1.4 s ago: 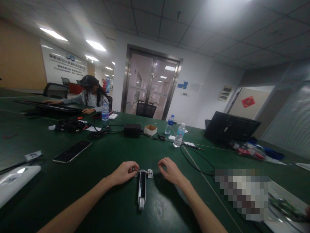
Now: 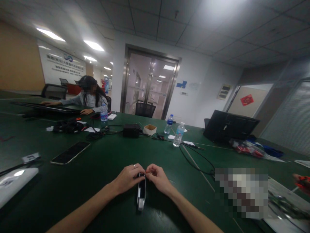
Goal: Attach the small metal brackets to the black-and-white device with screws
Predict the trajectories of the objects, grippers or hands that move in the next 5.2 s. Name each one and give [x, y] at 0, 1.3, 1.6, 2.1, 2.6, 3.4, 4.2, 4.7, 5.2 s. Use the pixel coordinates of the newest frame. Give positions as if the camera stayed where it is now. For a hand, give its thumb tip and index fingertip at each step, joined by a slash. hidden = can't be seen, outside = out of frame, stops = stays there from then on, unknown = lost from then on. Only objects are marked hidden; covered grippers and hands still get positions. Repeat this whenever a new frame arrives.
left hand: [143, 178]/[146, 175] [135, 173]/[136, 173] stops

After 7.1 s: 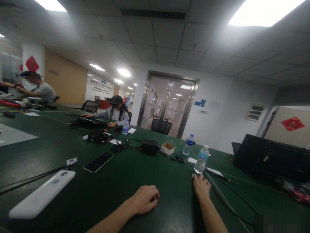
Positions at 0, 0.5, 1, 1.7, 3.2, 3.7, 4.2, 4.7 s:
right hand: [197, 179]/[195, 176] [198, 179]/[195, 176] [198, 179]/[195, 175] [199, 180]/[196, 176] [198, 178]/[210, 181] [199, 178]/[209, 181] [197, 180]/[207, 183] [201, 184]/[203, 185]

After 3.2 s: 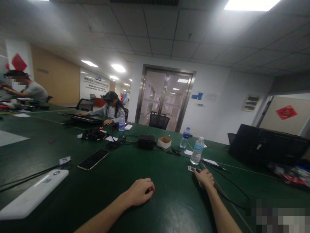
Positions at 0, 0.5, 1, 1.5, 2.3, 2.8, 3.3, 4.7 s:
black-and-white elongated device: [199, 178] [199, 178] [199, 178] [200, 179] [198, 178] [195, 176] hidden [195, 168]
small metal bracket: [190, 168] [191, 168] [191, 169] [191, 169] [189, 168] [187, 167] hidden [182, 164]
right hand: [194, 169]/[206, 171] [194, 169]/[205, 171] [193, 170]/[202, 173] [196, 174]/[199, 175] [195, 172]/[199, 173] [191, 170]/[196, 171] unknown

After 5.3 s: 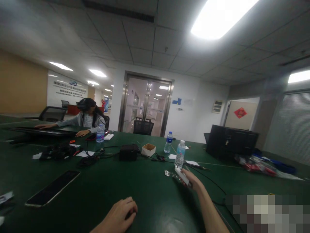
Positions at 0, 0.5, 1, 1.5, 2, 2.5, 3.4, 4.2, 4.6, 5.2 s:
black-and-white elongated device: [183, 177] [184, 177] [151, 201] [138, 223] [139, 228] [141, 219] outside outside outside outside
small metal bracket: [167, 173] [167, 173] [167, 173] [167, 173] [167, 173] [162, 180] [147, 201] stops
small metal bracket: hidden hidden [185, 173] [185, 173] hidden hidden [150, 193] [150, 196] stops
bunch of small screws and washers: [174, 177] [174, 177] [174, 177] [174, 177] hidden hidden [157, 207] [159, 207] stops
left hand: [133, 215]/[137, 217] [134, 215]/[136, 216] [132, 197]/[131, 185] [132, 201]/[134, 203] [134, 204]/[138, 205] [136, 205]/[141, 209] [130, 206]/[134, 210] [130, 205]/[135, 209] [131, 212]/[135, 213] [132, 213]/[135, 214]
right hand: [181, 170]/[180, 176] [183, 172]/[181, 178] [146, 205]/[151, 200] [138, 203]/[148, 206] [174, 175]/[181, 170] [164, 173]/[167, 168] [160, 187]/[157, 180] [165, 195]/[163, 196] [170, 201]/[168, 201] [152, 209]/[149, 208]

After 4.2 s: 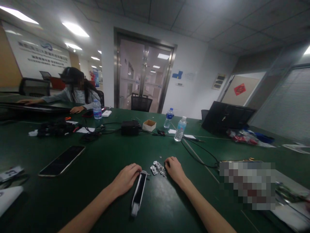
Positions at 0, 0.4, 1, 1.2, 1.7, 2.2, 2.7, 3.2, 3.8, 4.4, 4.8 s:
black-and-white elongated device: [139, 192] [144, 196] stops
left hand: [138, 172]/[142, 174] [139, 176]/[142, 177] stops
right hand: [166, 162]/[164, 163] [171, 166]/[169, 166] [157, 173]/[154, 173] [155, 177]/[152, 177] [154, 178]/[153, 178] [150, 179]/[149, 177] [170, 167]/[166, 167] [168, 173]/[165, 172] [165, 173]/[162, 173] [155, 177]/[153, 178] [153, 179]/[154, 180]

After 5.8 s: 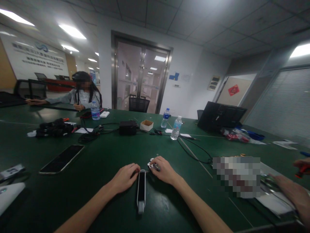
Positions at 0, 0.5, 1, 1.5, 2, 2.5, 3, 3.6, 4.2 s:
small metal bracket: [152, 160] [152, 161] [166, 155] hidden hidden hidden [168, 160] stops
right hand: [152, 168]/[150, 166] [154, 166]/[151, 167] [170, 154]/[168, 155] [161, 163]/[157, 160] [160, 164]/[158, 165] [159, 163]/[157, 164] [152, 172]/[151, 172] [150, 175]/[150, 173] [148, 175]/[148, 172]

